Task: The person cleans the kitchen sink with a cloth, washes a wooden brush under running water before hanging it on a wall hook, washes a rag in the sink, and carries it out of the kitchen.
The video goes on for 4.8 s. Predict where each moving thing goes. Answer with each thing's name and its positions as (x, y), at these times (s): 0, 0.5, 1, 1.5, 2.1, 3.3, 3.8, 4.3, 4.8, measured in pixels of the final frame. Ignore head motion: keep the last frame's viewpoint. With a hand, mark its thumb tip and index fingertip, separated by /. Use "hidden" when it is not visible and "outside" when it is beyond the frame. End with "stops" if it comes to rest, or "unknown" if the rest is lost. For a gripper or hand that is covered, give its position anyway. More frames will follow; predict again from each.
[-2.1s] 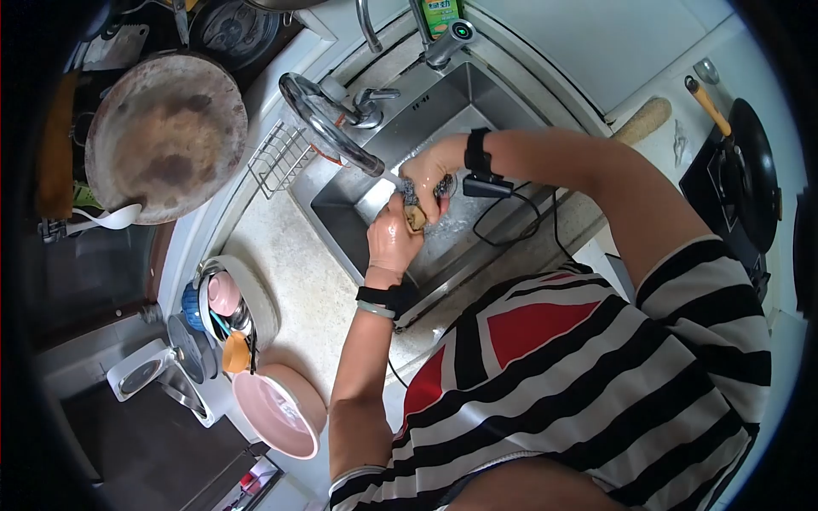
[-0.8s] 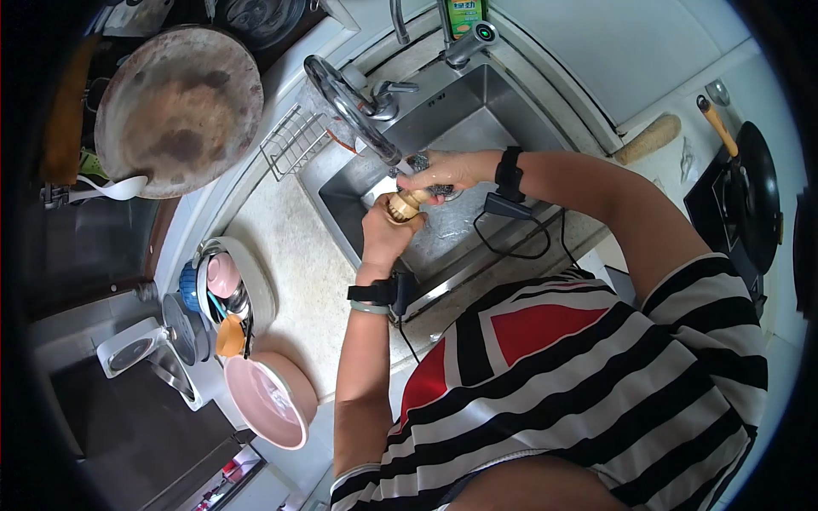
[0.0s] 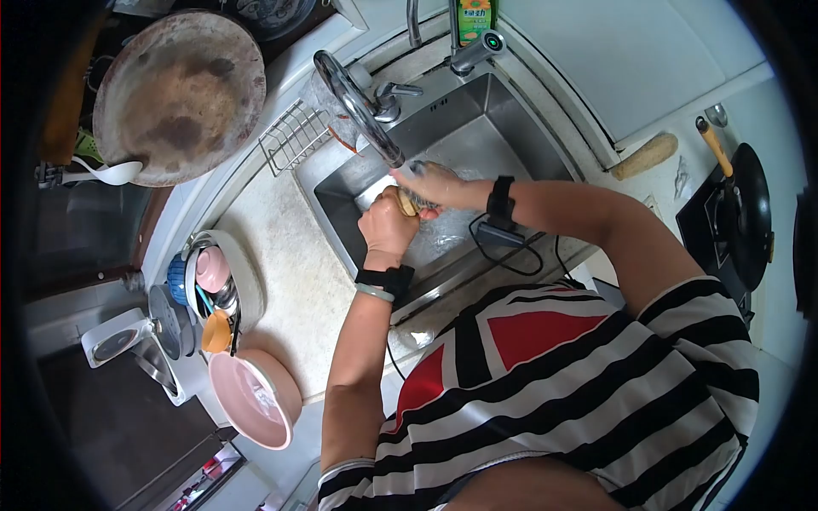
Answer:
steel wool scrubber: (422, 195) (436, 193) (432, 200) (415, 174) (449, 187) (457, 175) (478, 168) (334, 200) (292, 134)
left hand: (411, 208)/(398, 196) (416, 204)/(402, 195) (416, 209)/(402, 196) (420, 215)/(417, 213) (416, 213)/(398, 181) (432, 205)/(394, 186) (430, 206)/(404, 198) (418, 204)/(436, 209) (416, 209)/(421, 206)
right hand: (393, 170)/(411, 189) (399, 157)/(412, 190) (388, 179)/(414, 183) (397, 180)/(404, 163) (424, 175)/(426, 193) (439, 148)/(454, 168) (448, 158)/(471, 158) (341, 238)/(308, 214) (349, 226)/(333, 214)

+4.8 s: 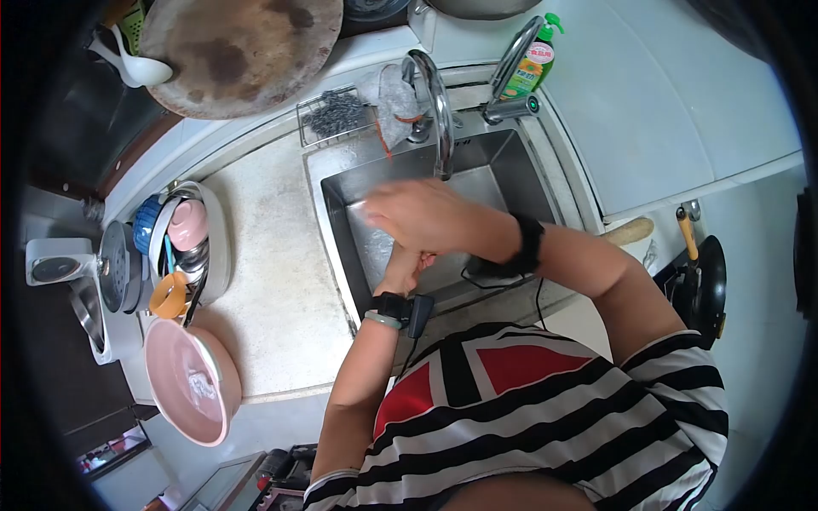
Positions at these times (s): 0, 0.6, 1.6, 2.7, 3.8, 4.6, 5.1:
wooden dish brush: hidden (428, 231) (415, 227) (448, 259) (500, 272) (501, 250) (474, 235)
left hand: (430, 227)/(432, 227) (438, 246)/(414, 229) (404, 220)/(419, 226) (437, 241)/(454, 251) (482, 278)/(490, 250) (475, 239)/(506, 246) (495, 248)/(470, 223)
right hand: (387, 218)/(374, 201) (496, 160)/(488, 144) (549, 13)/(542, 27) (460, 224)/(441, 206) (520, 249)/(482, 234) (501, 234)/(491, 239) (471, 196)/(464, 206)

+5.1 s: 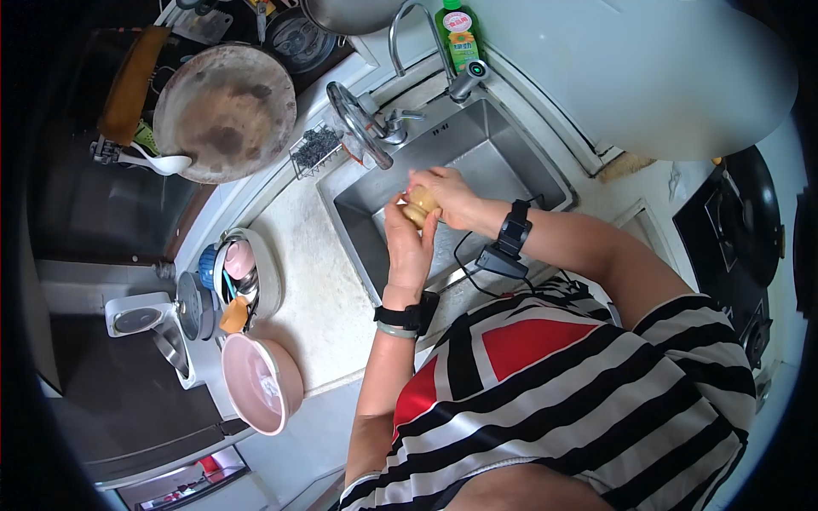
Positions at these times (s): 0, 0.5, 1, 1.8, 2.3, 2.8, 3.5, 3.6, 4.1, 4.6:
wooden dish brush: (419, 204) (415, 214) (414, 207) (405, 228) (409, 211) (404, 214) (416, 200) (407, 200) (403, 192) (415, 199)
left hand: (435, 210)/(404, 195) (389, 206)/(422, 213) (416, 208)/(406, 204) (394, 207)/(406, 218) (391, 203)/(393, 210) (416, 216)/(422, 218) (393, 201)/(415, 211) (388, 198)/(409, 207) (384, 190)/(401, 201) (411, 196)/(409, 201)
right hand: (410, 173)/(412, 184) (402, 183)/(402, 194) (413, 175)/(408, 194) (386, 205)/(386, 205) (412, 180)/(404, 200) (399, 237)/(368, 172) (416, 148)/(413, 157) (425, 128)/(425, 137) (408, 109)/(410, 121) (406, 179)/(407, 192)

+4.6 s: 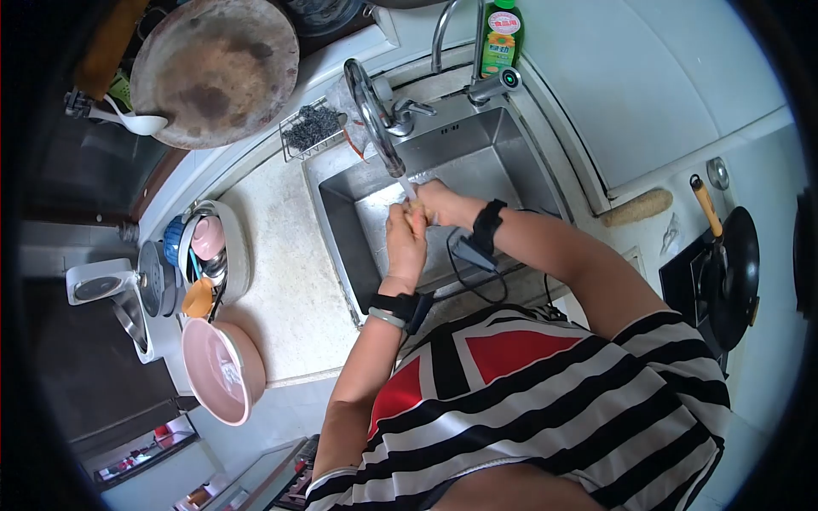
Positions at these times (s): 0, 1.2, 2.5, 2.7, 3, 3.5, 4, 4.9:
wooden dish brush: (415, 208) (409, 216) (399, 200) (404, 204) (414, 205) (403, 200) (431, 182) (415, 196)
left hand: (416, 209)/(411, 211) (403, 200)/(417, 212) (390, 198)/(405, 211) (399, 199)/(412, 215) (400, 192)/(425, 215) (369, 191)/(407, 210) (388, 213)/(388, 212) (389, 191)/(399, 191)
right hand: (408, 182)/(405, 195) (394, 195)/(400, 193) (422, 155)/(395, 177) (411, 174)/(394, 179) (403, 168)/(397, 176) (410, 171)/(406, 181) (438, 167)/(420, 183) (432, 155)/(423, 185)

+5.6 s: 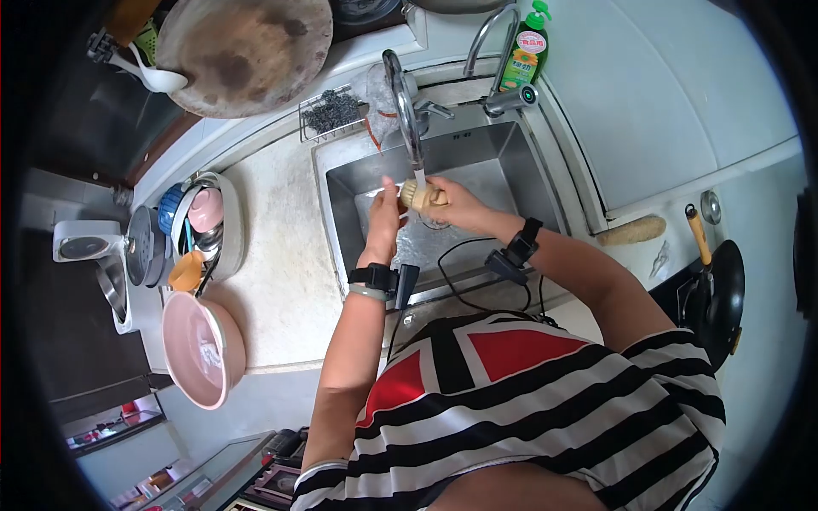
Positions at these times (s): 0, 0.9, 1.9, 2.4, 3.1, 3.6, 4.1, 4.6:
wooden dish brush: (421, 195) (436, 193) (418, 192) (410, 194) (428, 200) (432, 197) (423, 198) (456, 219)
left hand: (389, 179)/(405, 192) (411, 176)/(414, 185) (405, 175)/(420, 168) (410, 162)/(431, 161) (405, 178)/(437, 182) (413, 188)/(433, 190) (401, 188)/(428, 194) (427, 200)/(451, 211)
right hand: (424, 209)/(422, 190) (438, 179)/(437, 194) (427, 208)/(429, 199) (419, 209)/(431, 189) (428, 169)/(443, 178) (445, 161)/(447, 182) (458, 153)/(461, 114) (456, 230)/(456, 207)

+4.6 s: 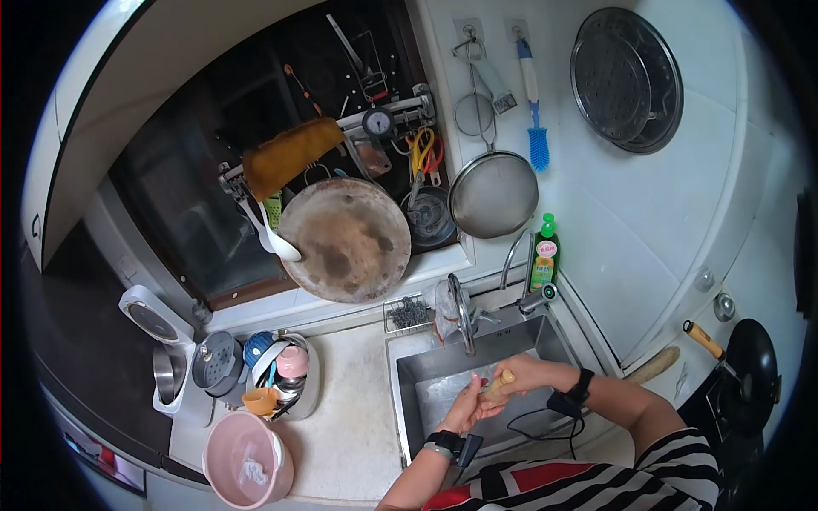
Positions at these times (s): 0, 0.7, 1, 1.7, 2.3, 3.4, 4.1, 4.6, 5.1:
wooden dish brush: (497, 387) (509, 377) (515, 379) (489, 385) (484, 383) (487, 364) (494, 368) (486, 390) (490, 399)
left hand: (477, 375)/(494, 384) (476, 387)/(483, 386) (475, 384)/(484, 385) (463, 371)/(497, 375) (464, 371)/(481, 380) (461, 352)/(483, 366) (480, 353)/(482, 345) (484, 355)/(491, 351) (484, 358)/(491, 352)
right hand: (496, 391)/(497, 378) (510, 387)/(502, 370) (518, 381)/(510, 371) (488, 397)/(482, 376) (474, 398)/(478, 377) (492, 322)/(488, 315) (485, 331)/(483, 330) (485, 337)/(482, 336) (494, 340)/(491, 339)

